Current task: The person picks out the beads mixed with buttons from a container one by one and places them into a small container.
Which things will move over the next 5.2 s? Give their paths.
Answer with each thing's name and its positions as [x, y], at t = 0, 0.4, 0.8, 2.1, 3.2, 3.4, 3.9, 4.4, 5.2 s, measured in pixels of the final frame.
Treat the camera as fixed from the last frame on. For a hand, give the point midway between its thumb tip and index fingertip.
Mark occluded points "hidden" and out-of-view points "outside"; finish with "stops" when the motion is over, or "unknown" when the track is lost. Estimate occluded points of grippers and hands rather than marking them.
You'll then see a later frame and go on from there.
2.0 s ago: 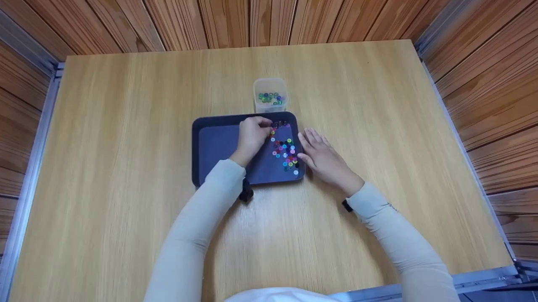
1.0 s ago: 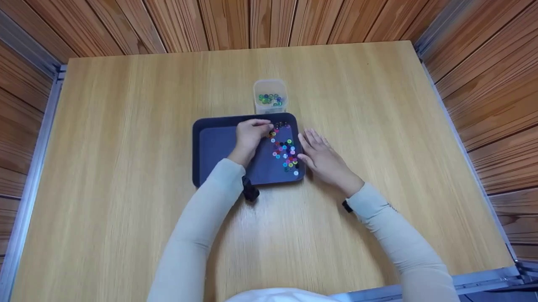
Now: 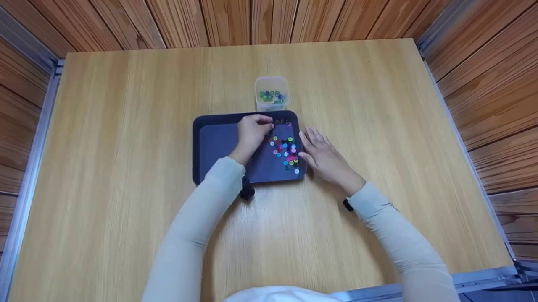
small dark translucent bead: [277, 122] [277, 122] [273, 123] [264, 89] hidden hidden hidden hidden hidden
left hand: [277, 124] [278, 125] [277, 126] [271, 91] [289, 99] [291, 109] [292, 122] [294, 122] [297, 130]

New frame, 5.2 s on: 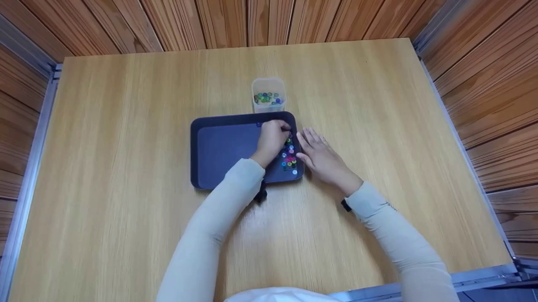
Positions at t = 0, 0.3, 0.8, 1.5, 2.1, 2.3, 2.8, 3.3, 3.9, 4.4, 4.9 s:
small dark translucent bead: [288, 129] [289, 127] [273, 115] [262, 92] hidden hidden hidden hidden hidden hidden hidden
left hand: [295, 131] [294, 128] [276, 115] [269, 93] [272, 93] [278, 97] [289, 114] [290, 123] [293, 126] stops

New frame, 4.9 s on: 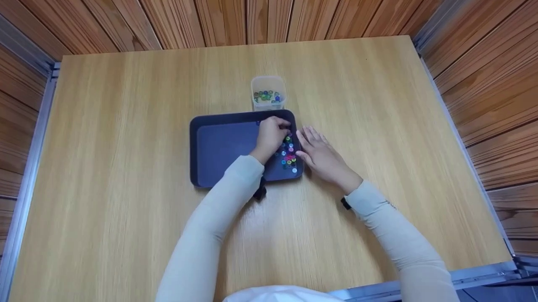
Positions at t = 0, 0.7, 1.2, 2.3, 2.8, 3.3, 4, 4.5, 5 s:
small dark translucent bead: [288, 128] [281, 109] [261, 85] hidden hidden hidden hidden hidden hidden
small dark translucent bead: [286, 123] [286, 123] [286, 123] [286, 123] hidden hidden [287, 126] [286, 123] [275, 101]
left hand: [293, 127] [285, 109] [267, 86] [286, 102] [289, 114] [289, 122] [293, 125] [290, 123] [275, 103]

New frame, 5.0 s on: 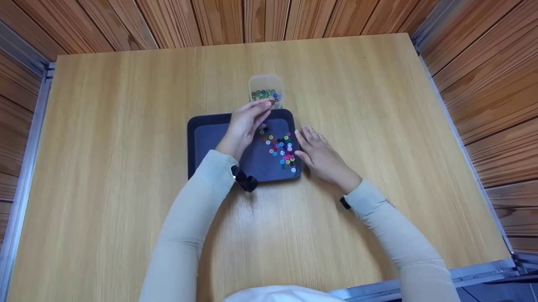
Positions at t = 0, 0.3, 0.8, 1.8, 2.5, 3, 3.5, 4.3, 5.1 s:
small dark translucent bead: [273, 100] [269, 92] [259, 90] hidden hidden hidden hidden hidden hidden
small blue translucent bead: [257, 123] [257, 123] [257, 123] hidden hidden hidden [258, 121] [259, 118] [259, 89]
left hand: [273, 102] [273, 93] [267, 92] [260, 110] [261, 121] [262, 121] [263, 121] [262, 118] [265, 90]

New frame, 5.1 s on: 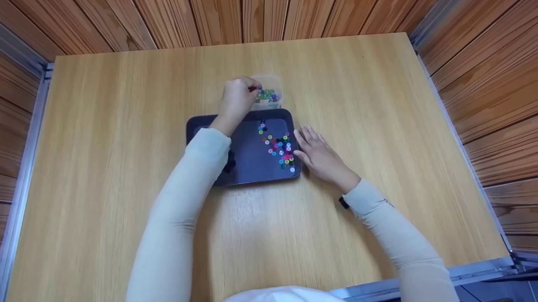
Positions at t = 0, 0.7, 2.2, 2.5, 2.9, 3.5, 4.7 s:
left hand: [264, 90] [268, 92] [267, 120] [266, 121] [266, 120] [272, 116] unknown

